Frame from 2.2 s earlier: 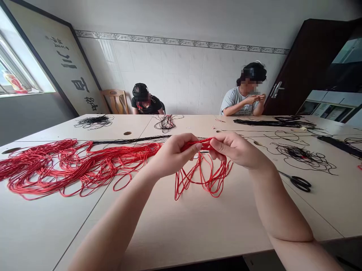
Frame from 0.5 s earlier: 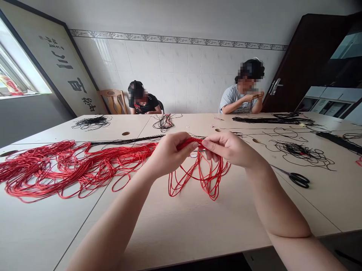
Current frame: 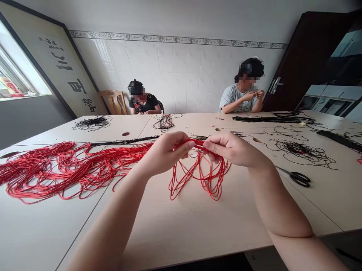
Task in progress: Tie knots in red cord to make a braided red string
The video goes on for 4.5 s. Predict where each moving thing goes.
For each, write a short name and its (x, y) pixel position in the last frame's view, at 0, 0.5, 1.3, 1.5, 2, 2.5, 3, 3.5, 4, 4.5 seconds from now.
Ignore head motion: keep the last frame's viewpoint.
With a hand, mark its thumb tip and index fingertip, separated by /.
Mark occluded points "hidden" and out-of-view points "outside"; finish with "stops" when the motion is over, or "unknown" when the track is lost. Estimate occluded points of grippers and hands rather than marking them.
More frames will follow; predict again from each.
bunch of braided red cords: (201, 162) (204, 168) (199, 154) (202, 154) (202, 162) (201, 165) (200, 164) (198, 157) (205, 158) (207, 157)
left hand: (196, 144)/(189, 152) (196, 150)/(190, 161) (184, 129)/(181, 133) (203, 142)/(199, 136) (207, 143)/(206, 147) (204, 142)/(200, 153) (203, 141)/(203, 146) (199, 142)/(197, 140) (196, 139)/(190, 151) (196, 137)/(194, 147)
right hand: (204, 147)/(210, 158) (200, 142)/(187, 162) (207, 124)/(202, 124) (212, 121)/(203, 116) (211, 123)/(204, 117) (208, 126)/(204, 125) (209, 127)/(204, 125) (213, 126)/(204, 124) (219, 122)/(217, 127) (223, 119)/(222, 123)

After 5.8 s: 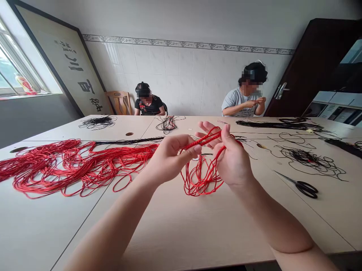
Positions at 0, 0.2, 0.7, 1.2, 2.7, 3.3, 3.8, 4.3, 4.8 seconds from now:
bunch of braided red cords: (203, 164) (203, 164) (205, 164) (210, 164) (211, 169) (212, 170) (210, 170) (206, 174) (210, 174)
left hand: (205, 148)/(197, 158) (205, 149)/(197, 157) (194, 138)/(195, 157) (194, 141)/(195, 159) (201, 155)/(195, 164) (205, 160)/(202, 162) (201, 153)/(196, 159) (199, 150)/(193, 136) (215, 160)/(211, 177)
right hand: (227, 124)/(206, 123) (229, 123)/(207, 123) (228, 124)/(201, 148) (222, 149)/(222, 137) (232, 160)/(230, 163) (229, 161)/(224, 160) (237, 142)/(222, 153) (278, 113)/(229, 124) (243, 125)/(218, 147)

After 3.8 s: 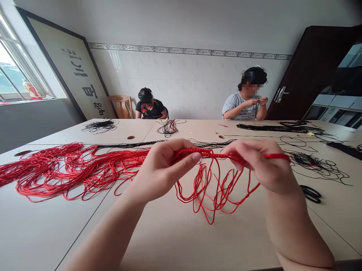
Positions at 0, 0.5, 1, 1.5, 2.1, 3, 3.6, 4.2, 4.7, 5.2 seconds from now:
bunch of braided red cords: (212, 173) (207, 177) (212, 178) (210, 177) (208, 174) (195, 182) (197, 187) (201, 170) (197, 168) (199, 173)
left hand: (203, 157)/(198, 163) (200, 154)/(195, 140) (216, 163)/(213, 180) (212, 163)/(212, 181) (205, 165)/(204, 177) (194, 153)/(180, 163) (199, 165)/(190, 176) (198, 147)/(192, 144) (199, 147)/(196, 155) (200, 151)/(199, 157)
right hand: (238, 146)/(223, 156) (276, 118)/(229, 128) (243, 130)/(220, 151) (231, 149)/(248, 170) (235, 146)/(250, 170) (340, 197)/(297, 206) (198, 150)/(196, 173) (207, 135)/(202, 140) (202, 139)/(191, 139) (200, 139)/(184, 138)

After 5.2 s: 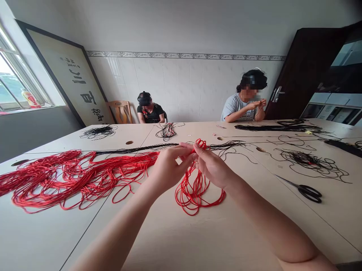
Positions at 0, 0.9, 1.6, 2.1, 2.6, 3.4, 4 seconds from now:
bunch of braided red cords: (196, 178) (198, 179) (290, 124) (276, 167) (267, 194) (222, 214) (220, 172)
left hand: (196, 155)/(196, 162) (203, 164)/(197, 171) (185, 165)/(174, 176) unknown
right hand: (196, 144)/(180, 144) (206, 136)/(191, 142) unknown

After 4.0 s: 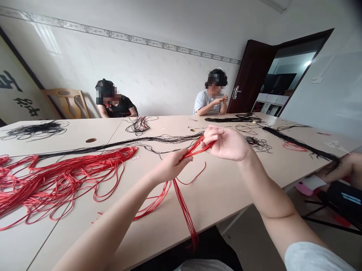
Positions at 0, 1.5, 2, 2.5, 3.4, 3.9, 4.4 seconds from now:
bunch of braided red cords: (189, 154) (235, 140) (252, 144) (227, 144) (191, 135) (192, 140) (195, 139)
left hand: (193, 158)/(189, 163) (196, 169)/(191, 177) (209, 181)/(204, 194) (200, 176)/(198, 186) unknown
right hand: (208, 129)/(219, 130) (269, 113)/(268, 117) (283, 110)/(292, 113) (249, 98)/(250, 99) (227, 130)/(227, 132) (225, 146)/(227, 148) (227, 147)/(231, 144)

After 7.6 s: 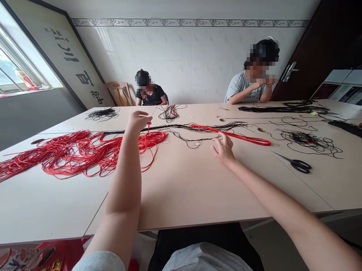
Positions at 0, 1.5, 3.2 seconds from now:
single red cord: (149, 139) (167, 150) (201, 161)
left hand: (152, 120)/(149, 117) (171, 142)/(172, 131) (165, 147)/(162, 147)
right hand: (212, 145)/(211, 142) (181, 151)/(184, 150) (189, 121)/(191, 111)

